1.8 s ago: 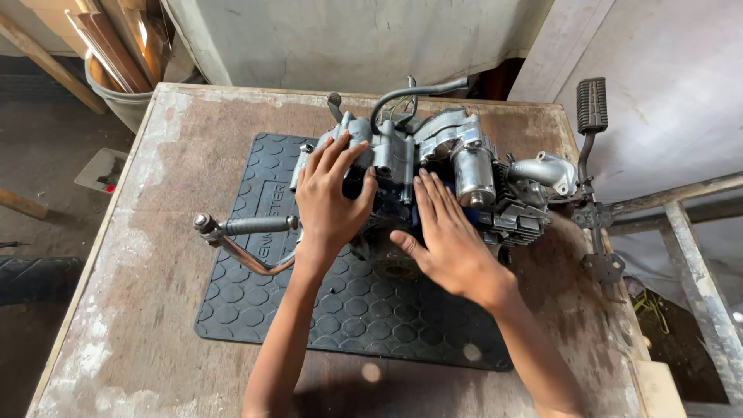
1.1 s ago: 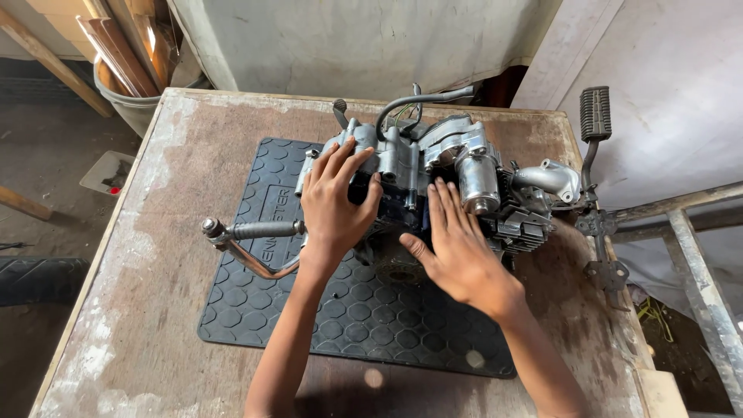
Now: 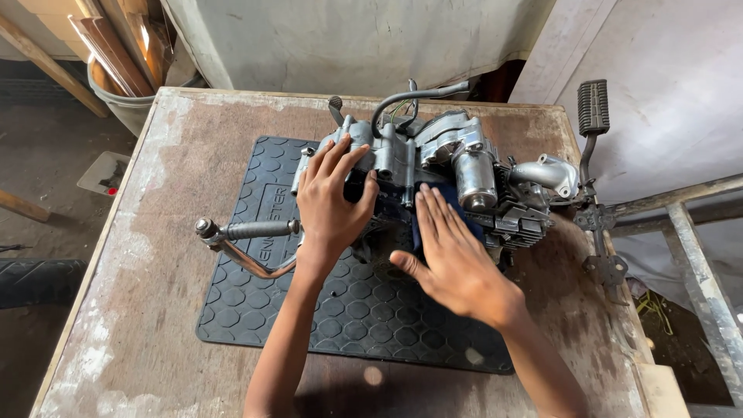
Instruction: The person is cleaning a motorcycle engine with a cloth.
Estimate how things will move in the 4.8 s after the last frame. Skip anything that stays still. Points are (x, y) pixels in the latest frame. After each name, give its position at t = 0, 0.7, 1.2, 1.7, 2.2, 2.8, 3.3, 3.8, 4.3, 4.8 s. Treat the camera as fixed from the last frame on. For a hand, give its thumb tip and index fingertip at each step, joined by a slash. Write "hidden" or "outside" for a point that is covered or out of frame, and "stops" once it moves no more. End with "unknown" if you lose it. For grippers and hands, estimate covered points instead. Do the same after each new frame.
right hand: (386, 246)/(418, 195) (383, 245)/(418, 196) (390, 225)/(426, 183) (404, 214)/(433, 176) (384, 240)/(419, 191) (385, 252)/(419, 199) (398, 225)/(431, 182) (386, 251)/(420, 200) (394, 226)/(437, 188) (393, 223)/(426, 180)

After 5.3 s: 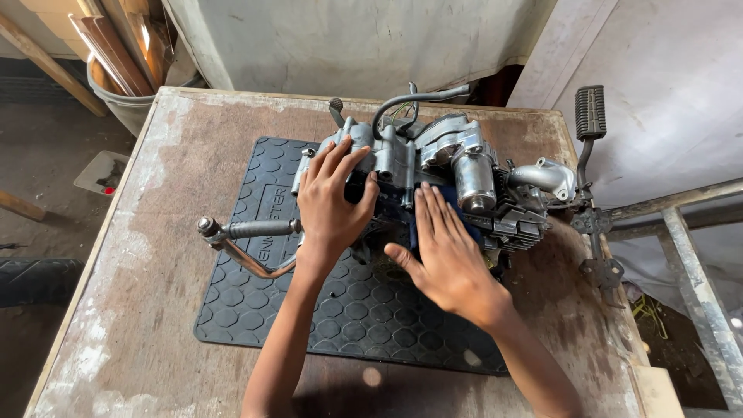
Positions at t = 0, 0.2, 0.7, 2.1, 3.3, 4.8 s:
right hand: (384, 240)/(420, 192) (390, 224)/(425, 180) (385, 238)/(418, 192) (398, 237)/(432, 192) (393, 246)/(422, 196) (389, 235)/(431, 194)

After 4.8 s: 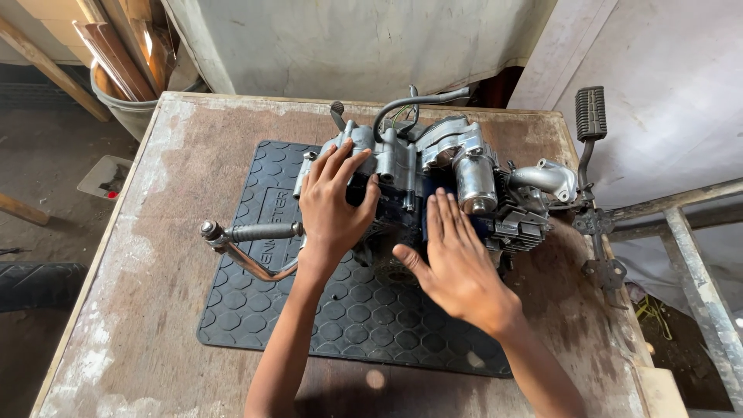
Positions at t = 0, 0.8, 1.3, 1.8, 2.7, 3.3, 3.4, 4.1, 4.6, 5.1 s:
dark blue cloth: (442, 211) (441, 207) (442, 205) (443, 207) (447, 215) (447, 222) (451, 229) (442, 212) (446, 227) (440, 211)
right hand: (391, 238)/(433, 197) (392, 224)/(430, 186) (389, 221)/(416, 178) (401, 225)/(439, 186) (389, 236)/(426, 193) (396, 248)/(434, 202) (390, 271)/(428, 218) (397, 240)/(435, 187) (378, 279)/(415, 217) (404, 239)/(431, 192)

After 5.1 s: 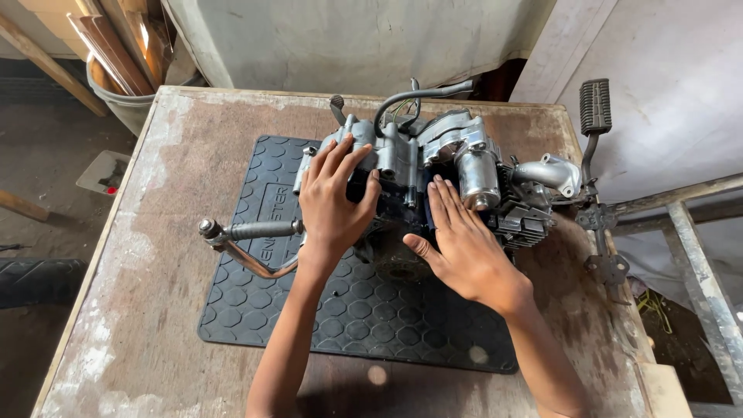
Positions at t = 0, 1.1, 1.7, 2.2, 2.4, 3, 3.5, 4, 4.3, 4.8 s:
dark blue cloth: (441, 206) (431, 204) (434, 206) (431, 208) (431, 211) (434, 218) (430, 218) (438, 217) (441, 214) (446, 213)
right hand: (404, 234)/(432, 186) (378, 244)/(395, 185) (378, 237)/(396, 200) (377, 243)/(393, 206) (377, 246)/(391, 206) (381, 251)/(394, 200) (392, 239)/(407, 182) (381, 252)/(405, 192) (381, 248)/(419, 193) (385, 239)/(421, 194)

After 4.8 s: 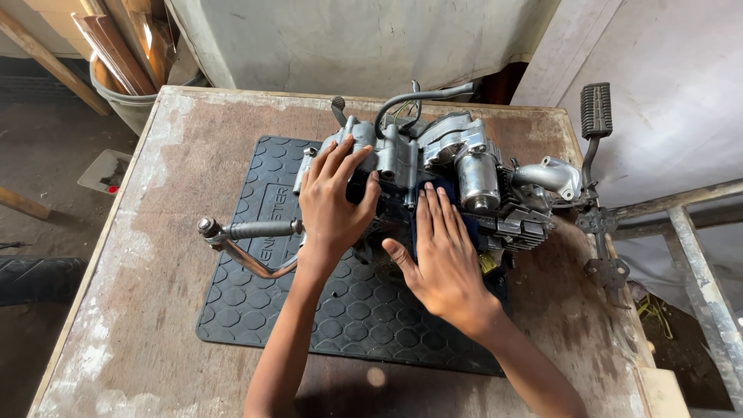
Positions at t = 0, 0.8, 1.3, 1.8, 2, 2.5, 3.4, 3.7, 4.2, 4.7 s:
right hand: (384, 240)/(420, 196) (378, 258)/(425, 207) (376, 263)/(422, 199) (378, 264)/(421, 204) (378, 265)/(421, 204) (378, 265)/(422, 203) (377, 261)/(421, 202) (377, 261)/(421, 203) (383, 245)/(426, 192) (387, 240)/(426, 190)

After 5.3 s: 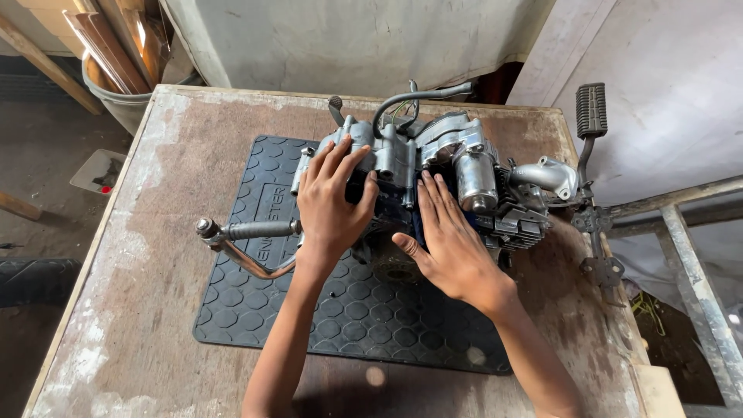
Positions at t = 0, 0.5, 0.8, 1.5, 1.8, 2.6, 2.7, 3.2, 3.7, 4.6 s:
dark blue cloth: (440, 207) (443, 208) (444, 218) (445, 212) (442, 210) (445, 213) (444, 208) (443, 223) (444, 233) (449, 211)
right hand: (391, 232)/(421, 184) (386, 243)/(423, 192) (383, 262)/(420, 209) (387, 248)/(422, 198) (391, 239)/(429, 192) (387, 247)/(422, 199) (388, 234)/(423, 189) (378, 260)/(418, 207) (388, 276)/(431, 216) (409, 219)/(446, 182)

